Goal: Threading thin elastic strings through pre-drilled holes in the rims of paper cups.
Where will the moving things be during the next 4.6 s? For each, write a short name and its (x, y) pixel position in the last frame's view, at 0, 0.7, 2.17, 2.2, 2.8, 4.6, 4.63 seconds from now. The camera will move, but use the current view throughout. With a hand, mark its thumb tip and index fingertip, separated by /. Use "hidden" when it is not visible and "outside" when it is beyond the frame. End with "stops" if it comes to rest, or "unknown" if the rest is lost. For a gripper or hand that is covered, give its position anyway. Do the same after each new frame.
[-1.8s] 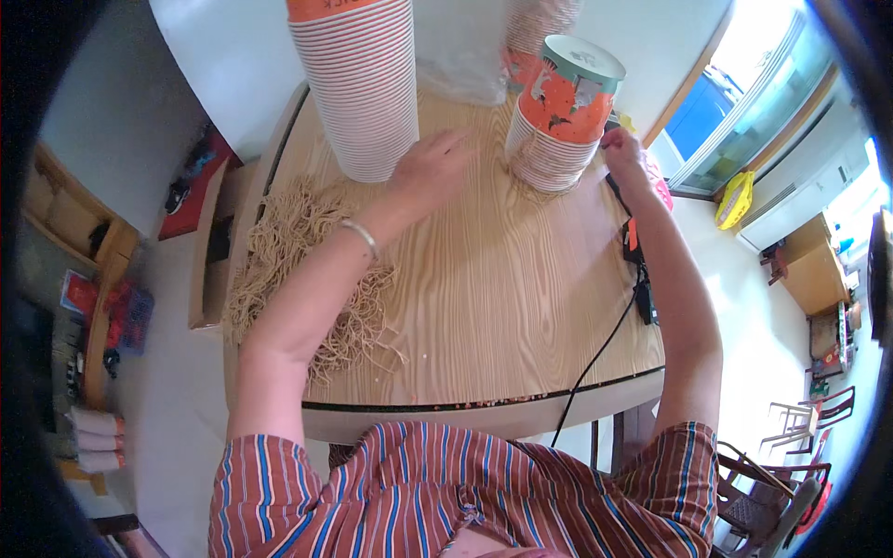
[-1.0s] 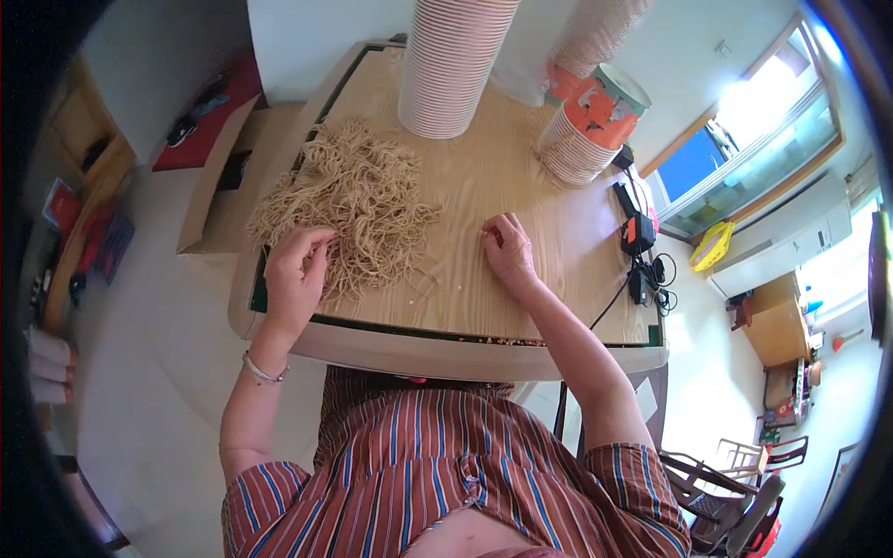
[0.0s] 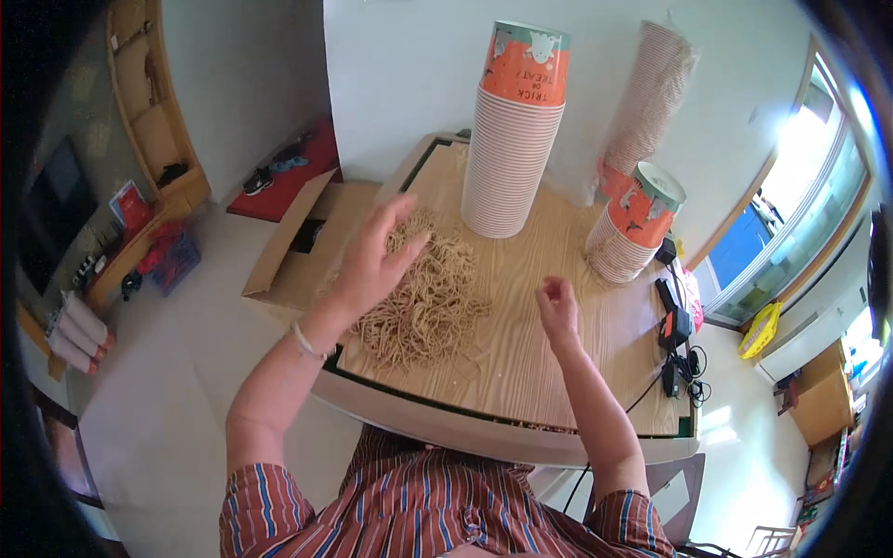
orange Halloween paper cup: (526, 67) (525, 61) (532, 215) (531, 226) (518, 266) (518, 273) (517, 273)
orange Halloween paper cup: hidden hidden hidden hidden (569, 251) (537, 234) (538, 233)
left hand: (422, 238)/(415, 202) (512, 74)/(494, 65) (520, 250)/(533, 239) (519, 263)/(539, 258) (522, 282)/(554, 291) (511, 256)/(494, 220) (512, 256)/(495, 220)
right hand: (538, 291)/(544, 281) (535, 86)/(557, 73) (588, 207)/(593, 170) (585, 216)/(589, 179) (525, 270)/(505, 246) (522, 262)/(524, 255) (523, 260)/(525, 253)

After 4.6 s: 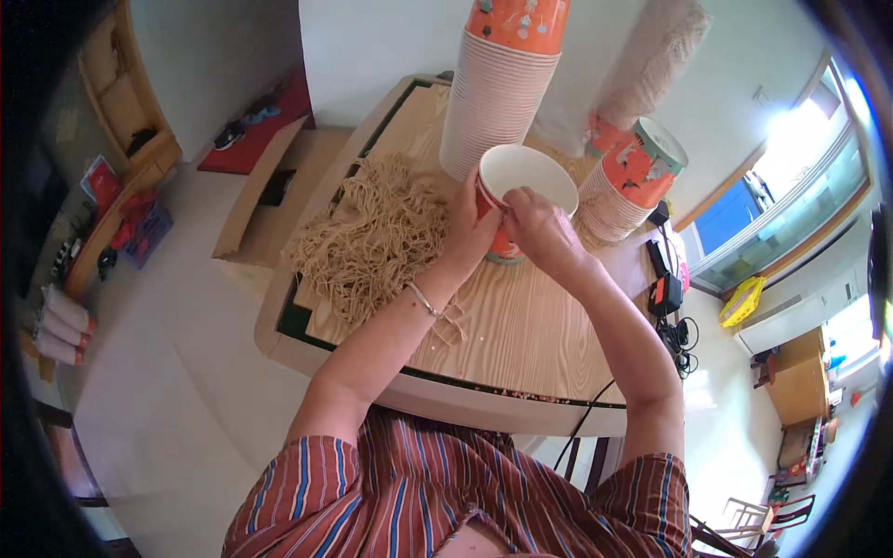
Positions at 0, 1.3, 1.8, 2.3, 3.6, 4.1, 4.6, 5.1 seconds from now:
orange Halloween paper cup: (505, 226) (523, 190) stops
orange Halloween paper cup: (529, 183) (540, 230) (553, 292) (541, 281) stops
thin tan elastic string: (449, 325) (449, 325) (448, 323) (422, 313) (438, 327) (436, 327) (438, 324) (426, 328)
left hand: (500, 207)/(481, 166) (476, 245)/(477, 215) (428, 309)/(438, 297) (410, 321)/(414, 313) (426, 328)/(424, 320) (427, 336)/(426, 329) (430, 323)/(413, 342) (421, 334)/(408, 346)
right hand: (512, 213)/(514, 205) (599, 299)/(599, 291) (584, 363)/(579, 349) (584, 339)/(576, 323) (447, 346)/(448, 335) (438, 332)/(438, 329) (436, 344)/(436, 339) (428, 352)/(431, 345)

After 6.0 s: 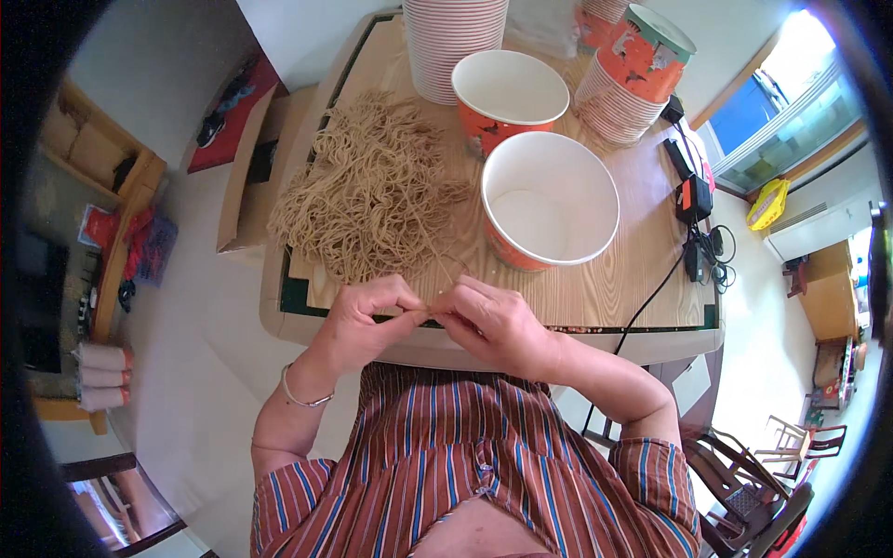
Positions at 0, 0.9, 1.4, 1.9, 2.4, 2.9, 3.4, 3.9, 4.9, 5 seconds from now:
orange Halloween paper cup: (548, 201) (548, 201) (548, 201) (548, 200) (551, 221) (550, 282) (549, 288) (550, 277) (570, 243) (573, 232)
thin tan elastic string: (434, 297) (617, 251) (634, 216) (541, 238) (586, 200) (603, 182) (600, 209) (604, 214) (593, 226) (605, 231)
left hand: (420, 317)/(422, 315) (474, 313)/(479, 309) (449, 225)/(453, 216) (461, 207)/(492, 194) (527, 210)/(541, 200) (547, 203)/(550, 213) (550, 221)/(552, 235) (548, 234)/(546, 241) (526, 254)/(535, 240) (524, 258)/(533, 249)
right hand: (446, 318)/(443, 308) (705, 308)/(718, 301) (640, 223)/(645, 216) (551, 249)/(557, 239) (589, 211)/(595, 202) (603, 185)/(610, 181) (598, 190)/(606, 187) (602, 195)/(611, 191) (599, 239)/(605, 223) (614, 240)/(617, 228)

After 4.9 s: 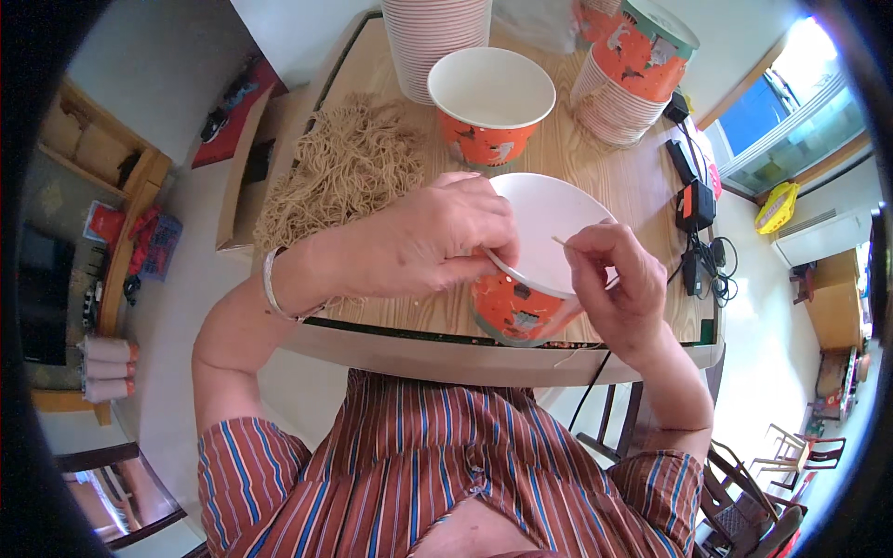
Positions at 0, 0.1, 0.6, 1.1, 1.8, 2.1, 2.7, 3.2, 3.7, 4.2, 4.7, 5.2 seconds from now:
orange Halloween paper cup: (541, 261) (545, 249) (536, 233) (527, 218) stops
thin tan elastic string: (565, 244) (580, 249) (690, 151) (510, 254) (529, 265) (523, 268) (504, 262) (494, 259) (489, 257) (483, 260) (469, 259) (458, 253)
left hand: (490, 274)/(499, 260) (487, 278)/(496, 269) (456, 260)/(465, 254) (455, 245)/(471, 226) (442, 262)/(441, 242) (463, 272)/(460, 254) (473, 271)/(468, 250) (476, 273)/(469, 253) (479, 272)/(471, 258) (462, 276)/(458, 266) (436, 274)/(433, 265) (413, 267)/(412, 264)
right hand: (573, 257)/(578, 241) (590, 259)/(593, 247) (701, 140)/(700, 122) (507, 249)/(511, 251) (503, 249)/(506, 252) (503, 251)/(504, 254) (498, 250)/(500, 254) (493, 252)/(496, 258) (489, 257)/(492, 262) (501, 265)/(500, 263) (506, 259)/(510, 262) (494, 249)/(496, 255)

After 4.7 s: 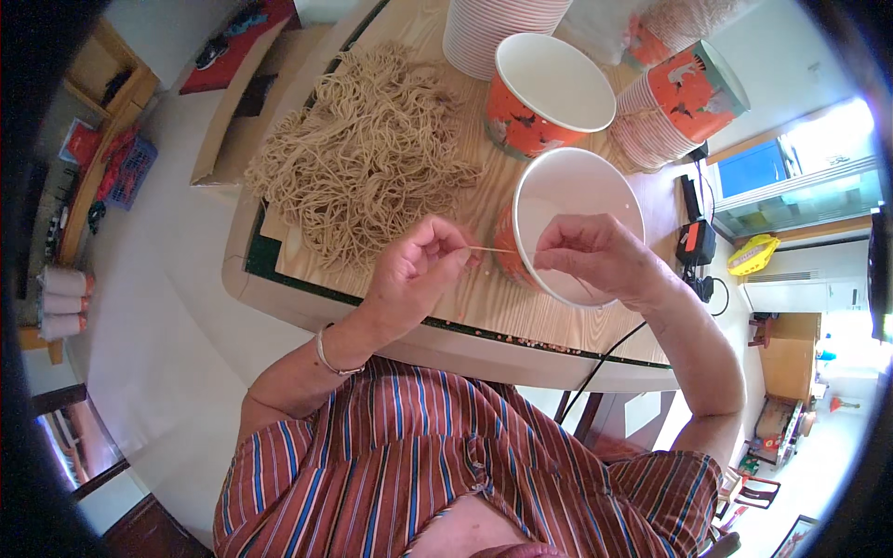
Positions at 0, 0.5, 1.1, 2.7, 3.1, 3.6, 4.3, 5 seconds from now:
thin tan elastic string: (502, 251) (499, 244) (528, 228) (541, 232) (541, 255) (559, 295) (567, 301) (547, 270)
left hand: (463, 258)/(463, 249) (445, 248)/(446, 244) (533, 216)/(534, 199) (563, 222)/(564, 213) (543, 229)/(554, 207) (534, 293)/(547, 286) (539, 283)/(545, 275) (522, 268)/(525, 261)
right hand: (541, 259)/(542, 263) (538, 248)/(537, 255) (531, 249)/(533, 248) (562, 273)/(561, 258) (542, 260)/(549, 266) (544, 248)/(543, 264) (539, 237)/(533, 252) (537, 247)/(535, 260)

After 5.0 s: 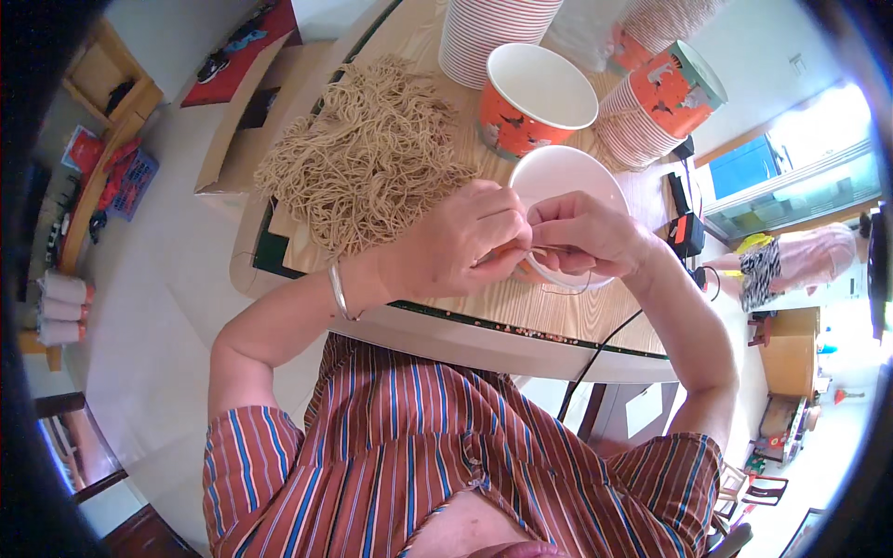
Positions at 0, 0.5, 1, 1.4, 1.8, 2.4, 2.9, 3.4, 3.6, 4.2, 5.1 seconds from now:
thin tan elastic string: (540, 252) (523, 232) (522, 235) (523, 234) (519, 237) (525, 235) (523, 233) (529, 231) (527, 232) (528, 237) (529, 242)
left hand: (518, 251)/(520, 242) (508, 240)/(504, 236) (510, 237)/(507, 230) (509, 234)/(509, 227) (510, 233)/(506, 226) (514, 242)/(513, 236) (510, 239)/(513, 232) (516, 237)/(511, 225) (516, 238)/(511, 226) (516, 245)/(518, 233) (511, 249)/(515, 243)
right hand: (530, 233)/(529, 245) (529, 241)/(525, 237) (527, 241)/(523, 236) (527, 241)/(526, 240) (525, 246)/(524, 244) (529, 241)/(526, 243) (527, 241)/(532, 240) (537, 241)/(538, 228) (537, 239)/(537, 231) (532, 239)/(535, 239) (532, 245)/(531, 248)

